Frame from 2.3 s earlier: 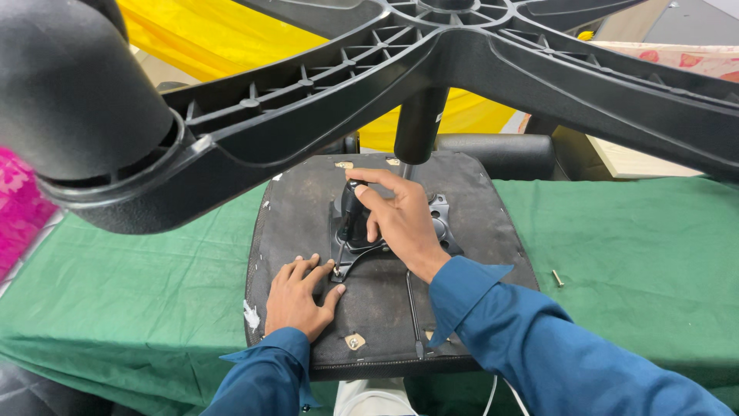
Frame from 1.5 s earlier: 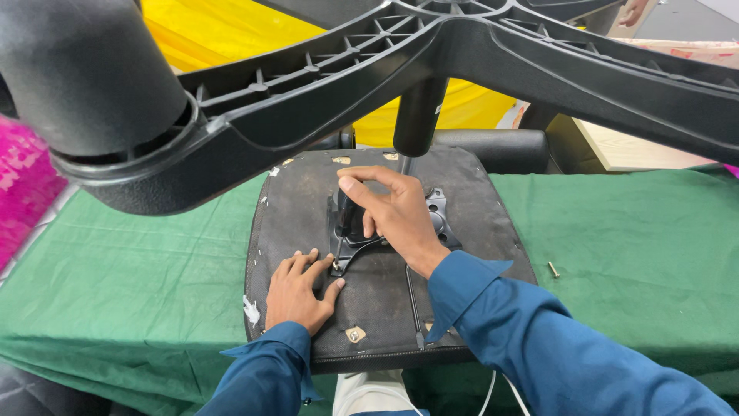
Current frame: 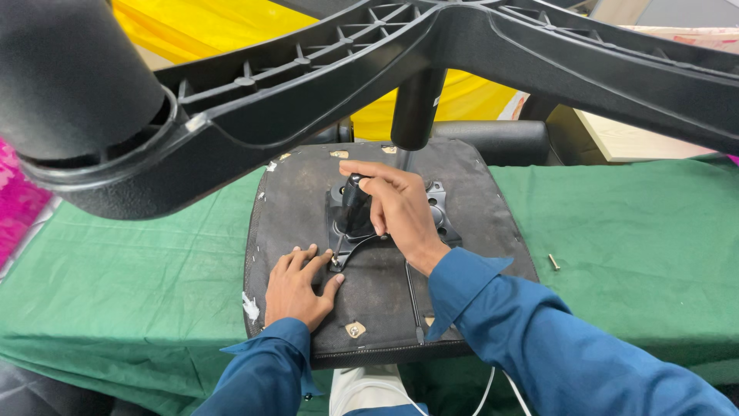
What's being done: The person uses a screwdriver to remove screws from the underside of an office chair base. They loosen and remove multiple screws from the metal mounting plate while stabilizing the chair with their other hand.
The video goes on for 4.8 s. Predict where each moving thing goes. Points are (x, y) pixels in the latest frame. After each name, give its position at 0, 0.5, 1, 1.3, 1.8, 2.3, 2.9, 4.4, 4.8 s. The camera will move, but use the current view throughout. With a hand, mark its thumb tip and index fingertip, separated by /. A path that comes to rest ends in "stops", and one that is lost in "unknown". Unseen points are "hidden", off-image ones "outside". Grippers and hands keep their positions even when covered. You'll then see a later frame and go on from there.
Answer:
right hand: (358, 181)/(342, 167) (356, 180)/(340, 164) (354, 184)/(342, 167) (342, 185)/(342, 173) (342, 183)/(340, 171) (346, 182)/(341, 172) (344, 182)/(342, 173) (355, 182)/(345, 175) (357, 181)/(346, 167)

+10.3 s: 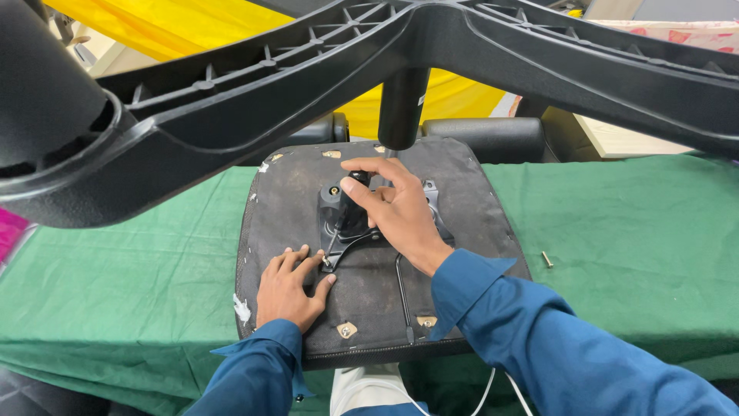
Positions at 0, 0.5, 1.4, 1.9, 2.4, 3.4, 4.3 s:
black-handled screwdriver: (345, 213) (380, 204) (480, 192) (466, 211) stops
left hand: (330, 279)/(320, 252) (332, 277)/(321, 251) (332, 276)/(321, 250) (333, 275)/(322, 251) (331, 261)/(326, 255) (344, 259)/(320, 257) (340, 236)/(325, 249)
right hand: (349, 188)/(345, 171) (401, 174)/(400, 152) (525, 198)/(526, 190) (483, 231)/(497, 224) (499, 211)/(506, 207) (432, 227)/(433, 223) (436, 230)/(435, 226)

